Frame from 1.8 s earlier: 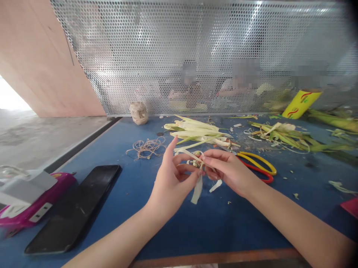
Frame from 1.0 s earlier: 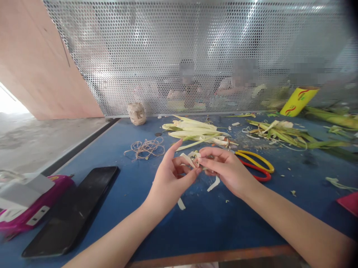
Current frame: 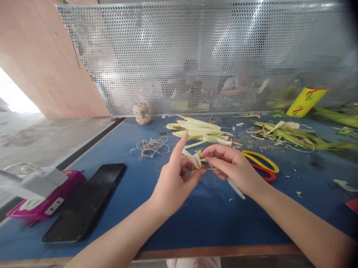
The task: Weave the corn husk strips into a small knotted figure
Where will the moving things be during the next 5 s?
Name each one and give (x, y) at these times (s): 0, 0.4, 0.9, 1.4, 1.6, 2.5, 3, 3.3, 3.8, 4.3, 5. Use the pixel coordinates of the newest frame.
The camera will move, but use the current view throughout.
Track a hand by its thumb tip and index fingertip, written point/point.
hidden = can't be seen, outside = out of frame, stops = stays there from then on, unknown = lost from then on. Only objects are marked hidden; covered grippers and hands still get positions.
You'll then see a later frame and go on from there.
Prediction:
knotted pale corn husk strips: (199, 164) (198, 162) (198, 166) (200, 166) (201, 165) (201, 157) (205, 159) (204, 160) (202, 160) (198, 165) (200, 161)
left hand: (203, 170)/(184, 133) (199, 165)/(179, 132) (205, 174)/(175, 133) (205, 174)/(177, 134) (208, 173)/(180, 136) (202, 165)/(175, 129) (207, 170)/(172, 132) (208, 171)/(168, 132) (192, 154)/(169, 133) (199, 155)/(170, 131) (202, 162)/(167, 133)
right hand: (206, 159)/(202, 159) (205, 160)/(203, 162) (198, 167)/(199, 167) (202, 160)/(205, 163) (203, 157)/(206, 160) (201, 163)/(199, 163) (205, 163)/(215, 166) (205, 160)/(212, 162) (208, 155)/(203, 166) (199, 167)/(199, 174) (203, 157)/(197, 157)

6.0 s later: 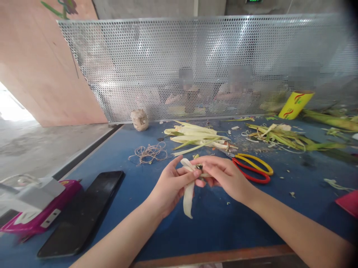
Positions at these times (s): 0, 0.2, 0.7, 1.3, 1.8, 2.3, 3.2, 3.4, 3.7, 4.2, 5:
knotted pale corn husk strips: (196, 170) (194, 169) (195, 172) (195, 172) (196, 172) (189, 166) (190, 166) (189, 169) (191, 170) (194, 169) (198, 167)
left hand: (201, 171)/(187, 157) (196, 166)/(180, 153) (196, 167)/(182, 156) (197, 169)/(181, 152) (199, 168)/(186, 158) (193, 167)/(180, 152) (188, 165)/(178, 147) (187, 164)/(181, 149) (186, 160)/(183, 149) (196, 168)/(177, 145) (194, 169)/(177, 141)
right hand: (201, 167)/(190, 168) (195, 178)/(191, 166) (196, 177)/(198, 178) (196, 177)/(196, 177) (200, 173)/(199, 174) (202, 178)/(190, 162) (196, 181)/(189, 167) (195, 178)/(191, 162) (197, 177)/(190, 168) (202, 177)/(198, 178) (198, 160)/(205, 170)

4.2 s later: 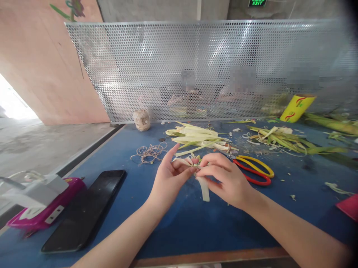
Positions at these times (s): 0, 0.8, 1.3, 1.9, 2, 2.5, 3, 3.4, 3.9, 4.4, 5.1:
knotted pale corn husk strips: (196, 170) (199, 167) (199, 168) (197, 168) (197, 168) (195, 166) (195, 170) (194, 174) (196, 170) (199, 171) (203, 174)
left hand: (198, 169)/(180, 145) (196, 169)/(179, 141) (198, 169)/(178, 142) (194, 167)/(173, 141) (194, 167)/(173, 142) (192, 164)/(171, 142) (194, 166)/(174, 144) (196, 171)/(178, 145) (201, 173)/(180, 146) (203, 176)/(182, 147) (203, 175)/(182, 148)
right hand: (204, 177)/(200, 178) (200, 160)/(207, 170) (200, 161)/(208, 170) (201, 177)/(209, 151) (204, 172)/(216, 139) (209, 168)/(208, 169) (201, 184)/(203, 187) (200, 176)/(192, 177) (203, 170)/(192, 167) (206, 170)/(196, 169) (205, 168)/(205, 172)

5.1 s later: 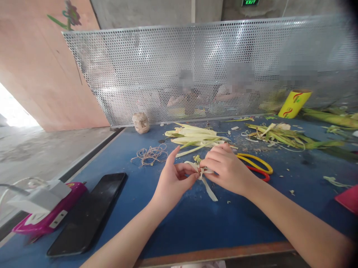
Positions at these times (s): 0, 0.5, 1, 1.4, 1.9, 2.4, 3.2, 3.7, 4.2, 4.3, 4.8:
left hand: (201, 174)/(181, 148) (201, 176)/(183, 150) (200, 172)/(181, 149) (202, 175)/(181, 150) (207, 180)/(185, 149) (204, 172)/(185, 149) (204, 173)/(182, 152) (207, 178)/(185, 152) (207, 179)/(184, 155) (207, 179)/(183, 156) (201, 177)/(182, 156)
right hand: (204, 168)/(204, 171) (208, 168)/(200, 163) (207, 173)/(199, 168) (208, 173)/(196, 176) (207, 177)/(194, 162) (213, 165)/(201, 151) (208, 166)/(202, 169) (203, 161)/(192, 157) (220, 143)/(218, 139) (220, 144)/(218, 140) (204, 176)/(205, 178)

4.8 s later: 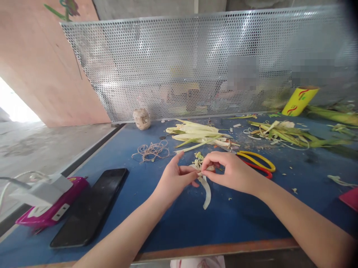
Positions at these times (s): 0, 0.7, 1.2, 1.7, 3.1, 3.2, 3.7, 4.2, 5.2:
knotted pale corn husk strips: (201, 173) (201, 171) (201, 170) (201, 170) (203, 165) (202, 164) (202, 161) (204, 161) (217, 156)
left hand: (203, 173)/(183, 152) (202, 176)/(184, 147) (202, 174)/(183, 147) (201, 173)/(183, 144) (202, 170)/(179, 138) (201, 169)/(176, 138) (202, 171)/(172, 138) (205, 172)/(180, 141) (215, 205)/(204, 157)
right hand: (206, 172)/(207, 174) (206, 171)/(208, 171) (205, 171)/(208, 172) (203, 172)/(206, 170) (201, 175)/(200, 166) (201, 173)/(200, 167) (203, 165)/(201, 164) (201, 167)/(201, 167) (212, 149)/(208, 150)

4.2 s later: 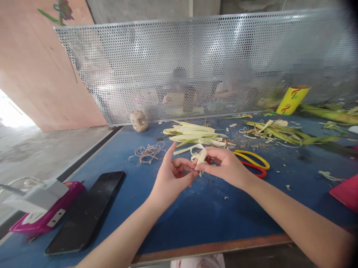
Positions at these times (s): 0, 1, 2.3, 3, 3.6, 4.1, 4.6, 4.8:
knotted pale corn husk strips: (199, 162) (211, 157) (206, 161) (198, 162) (195, 162) (197, 163) (194, 163) (192, 162)
left hand: (200, 173)/(176, 143) (211, 205)/(200, 158) (190, 160)/(168, 139) (192, 165)/(171, 139) (200, 167)/(175, 141) (203, 167)/(185, 142) (198, 166)/(180, 142) (196, 163)/(178, 142)
right hand: (197, 167)/(197, 167) (206, 149)/(203, 151) (200, 159)/(200, 160) (201, 156)/(198, 157) (197, 163)/(197, 163) (199, 161)/(200, 161) (198, 159)/(192, 155) (194, 173)/(189, 160)

